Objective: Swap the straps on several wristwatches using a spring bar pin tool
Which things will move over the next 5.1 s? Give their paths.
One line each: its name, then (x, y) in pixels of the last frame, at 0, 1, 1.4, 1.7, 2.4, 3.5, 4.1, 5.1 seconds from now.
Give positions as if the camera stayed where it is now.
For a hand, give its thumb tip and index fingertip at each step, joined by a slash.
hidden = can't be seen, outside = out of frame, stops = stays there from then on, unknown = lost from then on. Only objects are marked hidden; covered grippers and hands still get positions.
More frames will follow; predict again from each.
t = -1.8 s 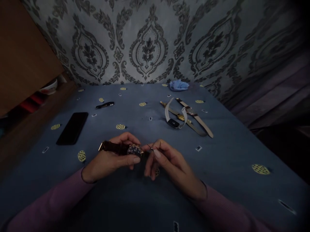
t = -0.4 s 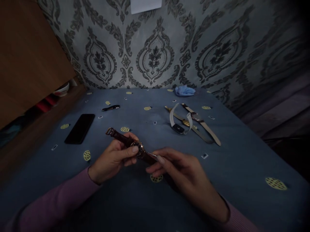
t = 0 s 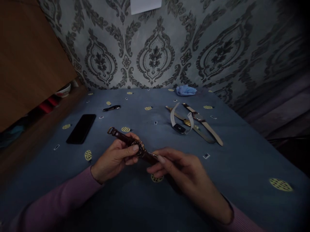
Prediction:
gold wristwatch with dark brown strap: (139, 150) (138, 148) (140, 150) (140, 152) (140, 151) (140, 156) (136, 154) (135, 155)
thin metal spring bar tool: (154, 155) (149, 154) (150, 157) (149, 157) (149, 156) (147, 160) (145, 158) (144, 156)
left hand: (143, 146)/(137, 143) (144, 147)/(139, 145) (145, 151)/(139, 148) (146, 153)/(143, 152) (145, 149)/(142, 150) (144, 152)/(141, 152) (141, 149)/(138, 150) (140, 151)/(138, 158)
right hand: (155, 155)/(149, 157) (152, 157)/(145, 162) (149, 157)/(142, 163) (146, 156)/(141, 166) (147, 156)/(141, 165) (148, 161)/(144, 173) (146, 159)/(141, 169) (145, 157)/(150, 172)

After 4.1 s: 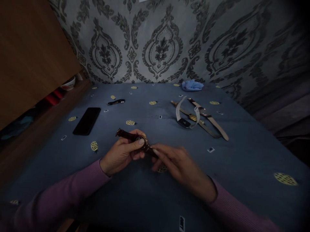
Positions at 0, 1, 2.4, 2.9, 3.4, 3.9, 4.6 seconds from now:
thin metal spring bar tool: (152, 148) (150, 147) (149, 145) (155, 142) (153, 137) (151, 145) (151, 146)
left hand: (149, 139)/(144, 141) (146, 141)/(144, 148) (145, 138)/(142, 147) (143, 135)/(141, 145) (146, 137)/(144, 146) (146, 137)/(144, 147) (145, 134)/(142, 144)
right hand: (153, 149)/(147, 159) (152, 147)/(155, 162) (152, 145)/(150, 156) (157, 142)/(152, 148) (151, 140)/(149, 149) (153, 145)/(144, 149) (153, 149)/(144, 143)

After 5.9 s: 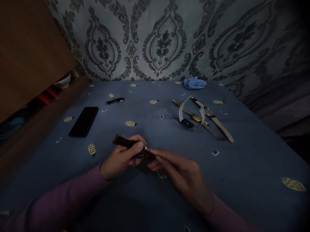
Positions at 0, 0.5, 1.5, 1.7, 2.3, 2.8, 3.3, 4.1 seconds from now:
thin metal spring bar tool: (153, 154) (153, 155) (153, 156) (153, 154) (156, 148) (152, 151) (149, 154) (149, 153)
right hand: (158, 157)/(147, 151) (156, 157)/(150, 158) (154, 158)/(152, 164) (153, 156)/(151, 162) (155, 150)/(154, 157) (154, 152)/(152, 160) (153, 156)/(149, 162) (154, 157)/(149, 161)

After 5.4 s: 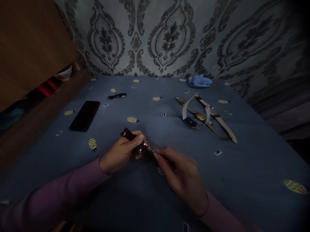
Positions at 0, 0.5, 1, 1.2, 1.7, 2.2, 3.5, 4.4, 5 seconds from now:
thin metal spring bar tool: (152, 150) (152, 152) (151, 153) (151, 153) (151, 155) (151, 152) (146, 150) (145, 150) (144, 153)
left hand: (149, 133)/(145, 146) (149, 135)/(146, 149) (150, 136)/(148, 150) (150, 137)/(148, 150) (153, 139)/(149, 152) (149, 139)/(144, 151) (146, 134)/(137, 145) (146, 133)/(139, 146) (145, 143)/(139, 150)
right hand: (157, 153)/(154, 159) (156, 153)/(159, 168) (155, 154)/(153, 167) (156, 155)/(154, 169) (156, 158)/(154, 170) (153, 155)/(159, 170) (149, 153)/(149, 163) (147, 153)/(152, 163) (146, 154)/(148, 165)

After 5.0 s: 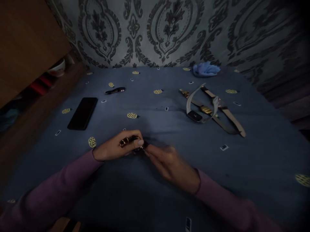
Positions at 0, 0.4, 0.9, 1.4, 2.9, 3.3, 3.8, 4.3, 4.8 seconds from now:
left hand: (146, 141)/(140, 149) (150, 139)/(139, 147) (146, 140)/(138, 147) (145, 139)/(137, 147) (145, 134)/(141, 146) (147, 134)/(141, 145) (147, 134)/(141, 144) (148, 134)/(141, 144) (144, 132)/(140, 143)

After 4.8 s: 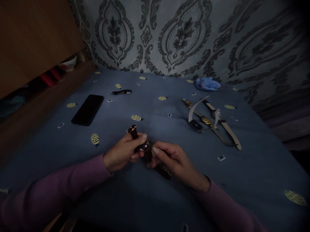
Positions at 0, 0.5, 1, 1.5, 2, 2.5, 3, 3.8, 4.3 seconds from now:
gold wristwatch with dark brown strap: (144, 147) (144, 147) (144, 147) (145, 148) (147, 148) (147, 148) (147, 148) (147, 152) (147, 153)
thin metal spring bar tool: (153, 149) (152, 149) (152, 149) (153, 150) (154, 150) (155, 150) (155, 152) (154, 155) (153, 156)
left hand: (149, 134)/(144, 144) (148, 134)/(145, 144) (148, 134)/(145, 143) (155, 136)/(145, 148) (155, 136)/(145, 148) (154, 137)/(145, 148) (154, 141)/(147, 151) (153, 150)/(147, 155) (156, 149)/(147, 155)
right hand: (151, 148)/(151, 162) (150, 148)/(152, 163) (150, 148)/(153, 164) (152, 150)/(154, 165) (156, 150)/(156, 161) (157, 150)/(150, 145) (155, 153)/(153, 164) (157, 157)/(155, 167) (157, 158)/(154, 167)

